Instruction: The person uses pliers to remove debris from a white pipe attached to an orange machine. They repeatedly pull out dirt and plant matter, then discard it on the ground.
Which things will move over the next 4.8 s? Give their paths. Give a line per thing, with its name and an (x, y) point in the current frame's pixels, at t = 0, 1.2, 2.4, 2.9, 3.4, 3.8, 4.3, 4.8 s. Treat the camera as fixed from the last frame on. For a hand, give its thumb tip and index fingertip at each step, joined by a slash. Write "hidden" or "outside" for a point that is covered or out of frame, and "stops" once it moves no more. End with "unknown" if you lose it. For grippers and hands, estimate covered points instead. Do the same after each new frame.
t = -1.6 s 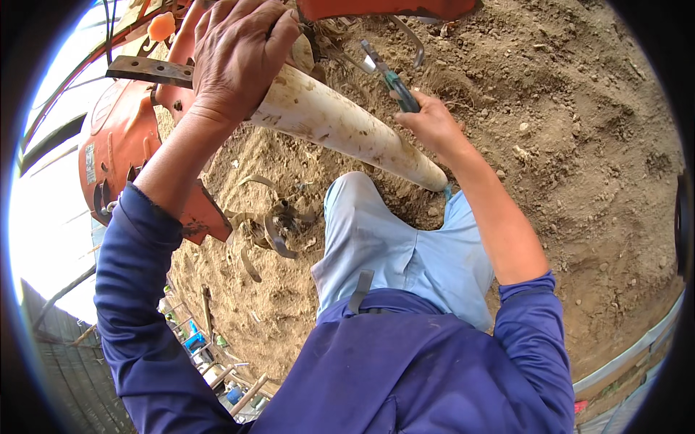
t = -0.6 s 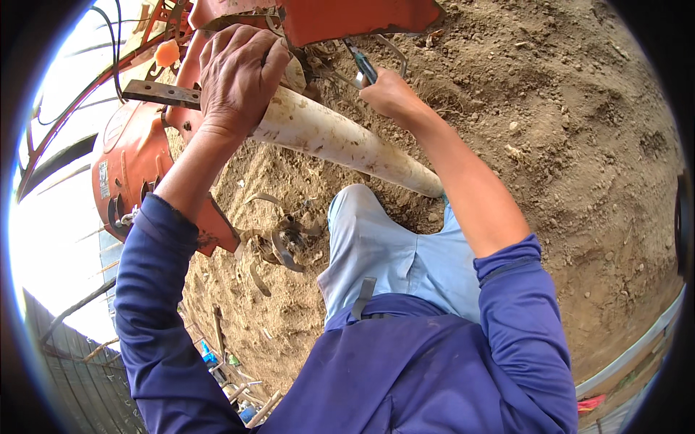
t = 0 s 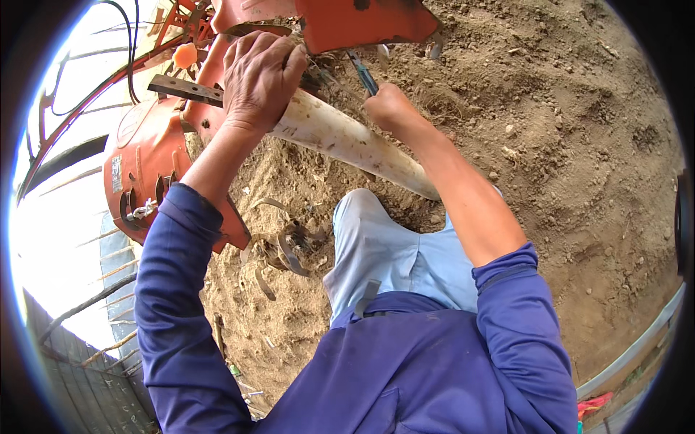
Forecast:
green-handled pliers: (365, 75) (373, 77) (402, 94) (404, 111) (513, 171) (418, 122) (365, 78) (373, 79)
right hand: (368, 97)/(369, 100) (374, 84)/(369, 84) (407, 124)/(408, 119) (415, 138)/(418, 137) (513, 202)/(515, 191) (432, 153)/(421, 142) (370, 83)/(357, 85) (373, 91)/(376, 97)

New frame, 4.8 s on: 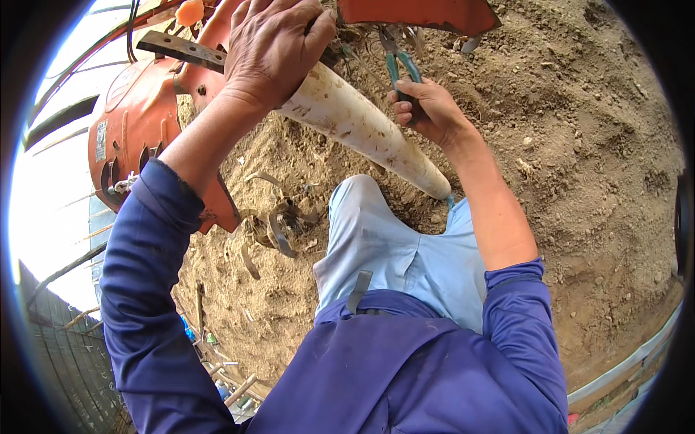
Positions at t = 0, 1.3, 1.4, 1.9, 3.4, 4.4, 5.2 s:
green-handled pliers: (399, 64) (414, 60) (414, 63) (401, 60) (388, 49) (400, 56) (403, 58)
right hand: (396, 77)/(398, 83) (411, 75)/(411, 79) (419, 70)/(407, 77) (401, 83)/(396, 78) (394, 78)/(394, 75) (397, 87)/(402, 82) (403, 91)/(412, 87)

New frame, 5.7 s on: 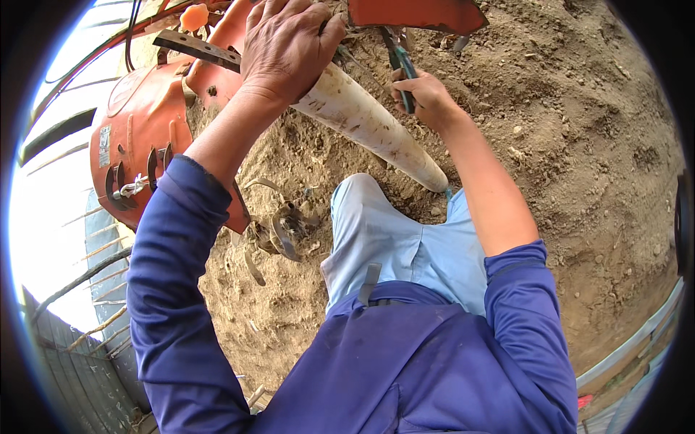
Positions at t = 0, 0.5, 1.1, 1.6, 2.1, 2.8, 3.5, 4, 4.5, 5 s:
left hand: (341, 19)/(331, 18) (338, 20)/(327, 21) (339, 19)/(328, 21) (340, 18)/(329, 18) (340, 19)/(329, 17) (339, 18)/(330, 19) (340, 18)/(329, 19) (328, 29)/(330, 21) (339, 23)/(325, 21) (307, 21)/(307, 22)
right hand: (392, 84)/(393, 78) (410, 92)/(415, 86) (407, 82)/(403, 73) (406, 77)/(405, 71) (400, 86)/(406, 81) (395, 89)/(391, 77) (393, 75)/(393, 67) (402, 89)/(405, 83) (398, 98)/(399, 92) (405, 96)/(404, 92)

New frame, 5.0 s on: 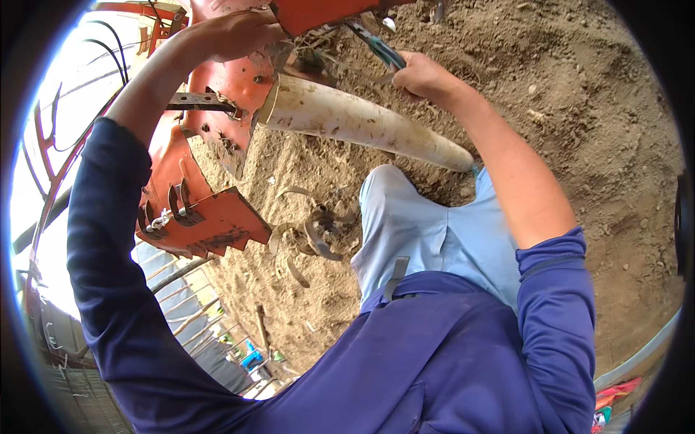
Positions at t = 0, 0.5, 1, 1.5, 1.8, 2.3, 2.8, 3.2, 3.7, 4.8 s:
green-handled pliers: (381, 50) (382, 48) (384, 49) (388, 49) (394, 45) (389, 43) (400, 41) (400, 40) (399, 43) (394, 63)
left hand: (272, 38)/(276, 37) (257, 47)/(270, 35) (329, 162)/(334, 151) (329, 115)/(315, 103) (327, 92)/(314, 79) (348, 41)/(334, 29) (347, 30)/(333, 17) (356, 25)/(341, 10) (343, 25)/(328, 11) (313, 26)/(297, 15)
right hand: (397, 81)/(395, 76) (396, 79)/(396, 73) (399, 81)/(403, 73) (402, 78)/(404, 73) (405, 72)/(408, 68) (401, 70)/(407, 67) (408, 64)/(403, 62) (409, 65)/(404, 63) (409, 68)/(404, 65) (407, 95)/(403, 89)

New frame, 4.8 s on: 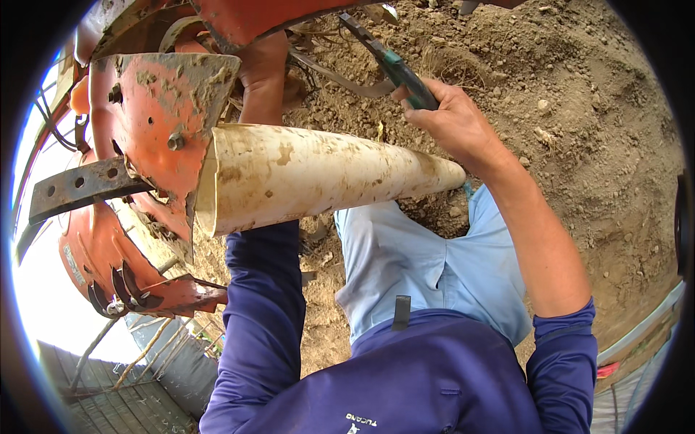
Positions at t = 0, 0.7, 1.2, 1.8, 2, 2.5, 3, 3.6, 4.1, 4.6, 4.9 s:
green-handled pliers: (393, 66) (442, 98) (414, 108) (403, 77) (362, 45) (376, 46) (384, 41) (360, 52) (379, 48) (364, 66) (357, 55)
tiller rotor with curved metal tines: (301, 52) (289, 46) (287, 43) (282, 41) (279, 40) (285, 40) stops
left hand: (277, 8)/outside (256, 41)/(237, 24) (251, 93)/(318, 67) (219, 80)/(256, 42) (278, 53)/(291, 27) (310, 46)/(304, 21) (315, 53)/(297, 40) (327, 54)/(294, 41) (305, 53)/(292, 7) (304, 48)/(283, 17) (315, 45)/(280, 18)
right hand: (410, 114)/(402, 102) (446, 145)/(438, 132) (437, 153)/(425, 139) (429, 122)/(419, 113) (406, 89)/(394, 78) (413, 92)/(394, 77) (395, 88)/(387, 83) (392, 89)/(387, 95) (395, 83)/(394, 90) (402, 95)/(386, 95) (389, 93)/(373, 91)

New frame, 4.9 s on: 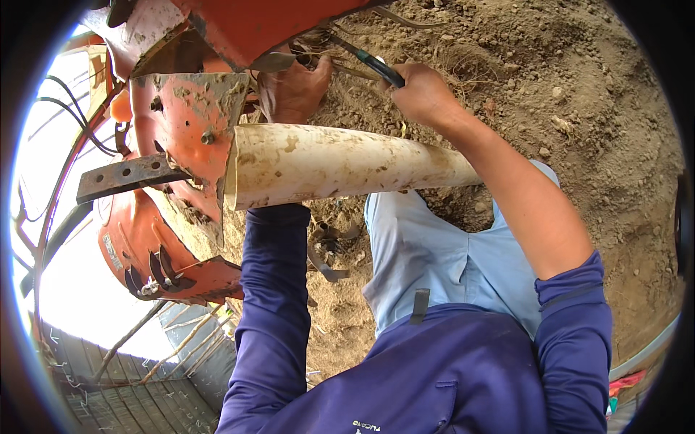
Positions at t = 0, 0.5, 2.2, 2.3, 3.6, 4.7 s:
left hand: (328, 54)/(293, 33) (335, 55)/(308, 29) (334, 57)/(313, 29) (333, 58)/(312, 27) (333, 51)/(307, 28) (325, 52)/(311, 35)
right hand: (402, 93)/(387, 92) (403, 91)/(388, 84) (384, 93)/(375, 84) (384, 91)/(374, 84) (374, 85)/(371, 92) (392, 95)/(382, 80)

